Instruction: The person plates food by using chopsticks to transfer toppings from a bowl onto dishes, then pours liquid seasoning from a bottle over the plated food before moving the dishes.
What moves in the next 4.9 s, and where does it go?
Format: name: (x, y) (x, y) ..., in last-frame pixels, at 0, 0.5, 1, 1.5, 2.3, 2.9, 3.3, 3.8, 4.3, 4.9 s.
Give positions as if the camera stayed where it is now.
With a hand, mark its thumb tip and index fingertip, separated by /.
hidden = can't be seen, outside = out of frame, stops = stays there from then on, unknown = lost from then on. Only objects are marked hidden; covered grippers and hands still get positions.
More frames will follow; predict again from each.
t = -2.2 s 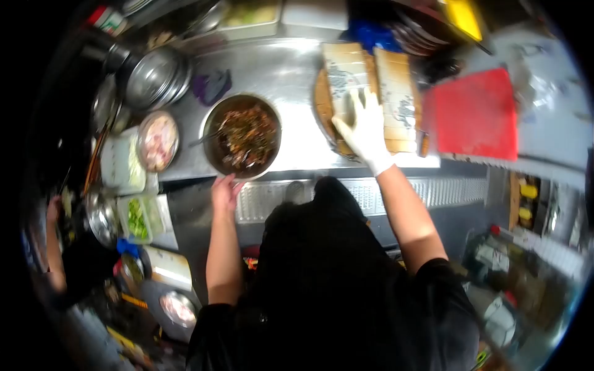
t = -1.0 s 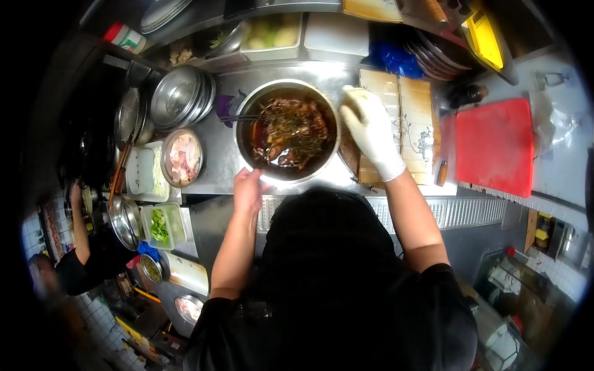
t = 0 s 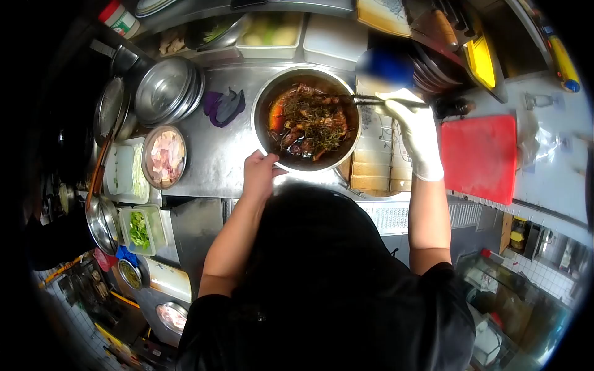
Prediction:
pair of black chopsticks: (376, 100) (380, 118) (392, 111) (431, 114) (432, 113) (407, 123) (433, 129) (391, 138) (379, 125) (400, 129)
braised rib with herbs: hidden hidden (341, 107) (383, 112) (389, 128) stops
braised rib with herbs: hidden hidden hidden hidden hidden (344, 121) (372, 112) stops
braised rib with herbs: hidden hidden hidden hidden hidden hidden hidden hidden (327, 125) (340, 117)
right hand: (389, 103)/(381, 95) (388, 118)/(382, 111) (405, 107)/(397, 103) (442, 110)/(435, 106) (439, 110)/(430, 107) (418, 120)/(410, 115) (441, 127)/(436, 122) (381, 137)/(378, 126) (396, 121)/(388, 118) (417, 130)/(407, 124)

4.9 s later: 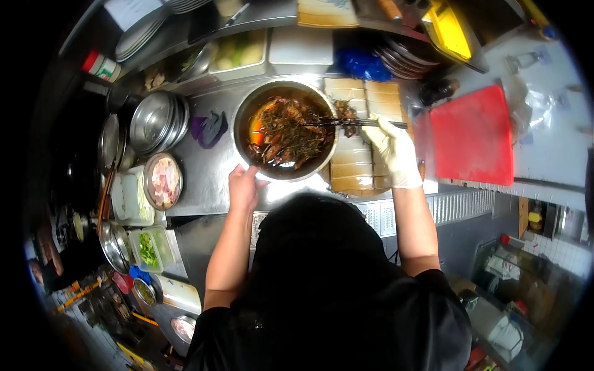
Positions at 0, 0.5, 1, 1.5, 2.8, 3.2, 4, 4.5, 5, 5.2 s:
pair of black chopsticks: (357, 122) (427, 125) (398, 120) (352, 127) (364, 136) (365, 131) (351, 126) (357, 132) (371, 124) (356, 121)
braised rib with herbs: (311, 122) (388, 110) stops
right hand: (384, 120)/(374, 116) (447, 129)/(442, 124) (422, 121)/(416, 116) (374, 123)/(368, 120) (387, 136)/(380, 130) (381, 129)/(375, 123) (370, 121)/(363, 119) (377, 134)/(370, 128) (386, 123)/(380, 117) (364, 117)/(358, 114)

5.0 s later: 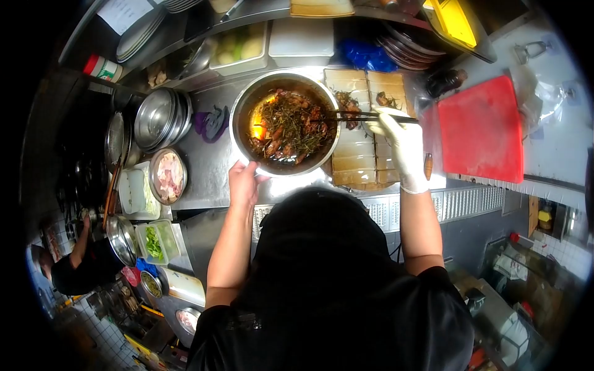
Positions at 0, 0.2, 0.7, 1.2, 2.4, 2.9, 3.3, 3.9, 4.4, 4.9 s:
pair of black chopsticks: (369, 116) (353, 113) (346, 110) (352, 114) (364, 122) (435, 140) (428, 117) (339, 97) (363, 97) (395, 136)
braised rib piece: hidden hidden hidden (310, 120) (312, 116) (393, 130) (388, 120) hidden hidden (386, 121)
long braised rib piece: hidden hidden hidden hidden hidden hidden hidden (298, 96) (300, 90) (347, 127)
right hand: (385, 114)/(379, 108) (361, 109)/(355, 105) (355, 105)/(350, 107) (366, 110)/(360, 106) (389, 122)/(380, 117) (457, 141)/(451, 136) (448, 115)/(443, 111) (341, 96)/(337, 92) (382, 92)/(374, 89) (415, 133)/(411, 130)

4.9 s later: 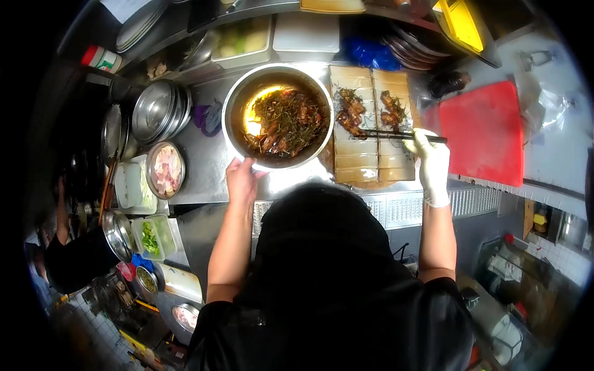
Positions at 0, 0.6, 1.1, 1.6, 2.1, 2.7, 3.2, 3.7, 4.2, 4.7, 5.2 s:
pair of black chopsticks: (399, 135) (358, 116) (373, 115) (432, 142) (407, 136) (395, 137) (356, 123) (361, 116) (366, 113) (439, 125) (436, 132)
braised rib piece: hidden (309, 109) (325, 98) (396, 140) (392, 136) stops
thick braised rib piece: hidden hidden hidden hidden hidden hidden (315, 116) (315, 116) (322, 110) (390, 120) (394, 148)
right hand: (420, 133)/(415, 130) (370, 113)/(364, 109) (398, 119)/(392, 114) (445, 143)/(442, 138) (416, 139)/(416, 130) (400, 140)/(400, 130) (367, 122)/(366, 117) (380, 108)/(374, 106) (393, 111)/(385, 107) (459, 124)/(452, 120) (446, 125)/(441, 123)

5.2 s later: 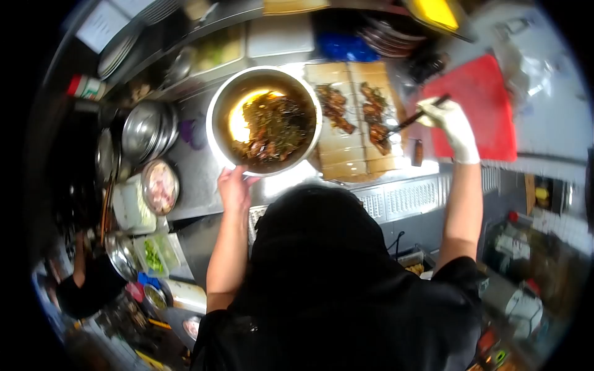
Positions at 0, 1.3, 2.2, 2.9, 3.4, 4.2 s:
pair of black chopsticks: (418, 115) (379, 99) (355, 165) (325, 143) (337, 134) (331, 107)
slender braised rib piece: hidden (324, 102) (335, 141) stops
right hand: (426, 107)/(422, 106) (405, 95)/(397, 90) (356, 170)/(356, 163) (316, 144)/(308, 135) (338, 138)/(332, 126) (352, 101)/(347, 97)

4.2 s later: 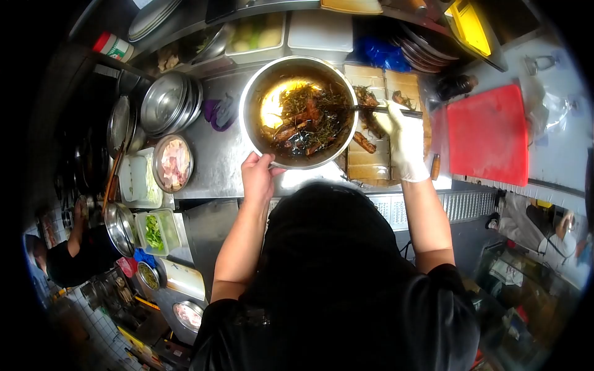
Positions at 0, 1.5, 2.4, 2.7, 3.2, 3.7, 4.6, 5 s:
large steel bowl of braised ribs: (299, 112) (291, 109) (308, 109) (314, 111) (307, 110) (302, 106) (296, 105) (294, 105)
pair of black chopsticks: (371, 109) (413, 128) (400, 136) (394, 125) (420, 122) (449, 138) (444, 127) (468, 135)
braised rib piece: (313, 109) (365, 125) (374, 130) stops
braised rib piece: hidden hidden hidden (359, 113) (367, 105) (412, 123) (420, 121) (419, 122)
right hand: (393, 107)/(387, 102) (424, 124)/(420, 121) (397, 138)/(394, 126) (399, 127)/(396, 118) (442, 125)/(435, 120) (467, 141)/(462, 136) (454, 131)/(451, 123) (476, 139)/(474, 130)

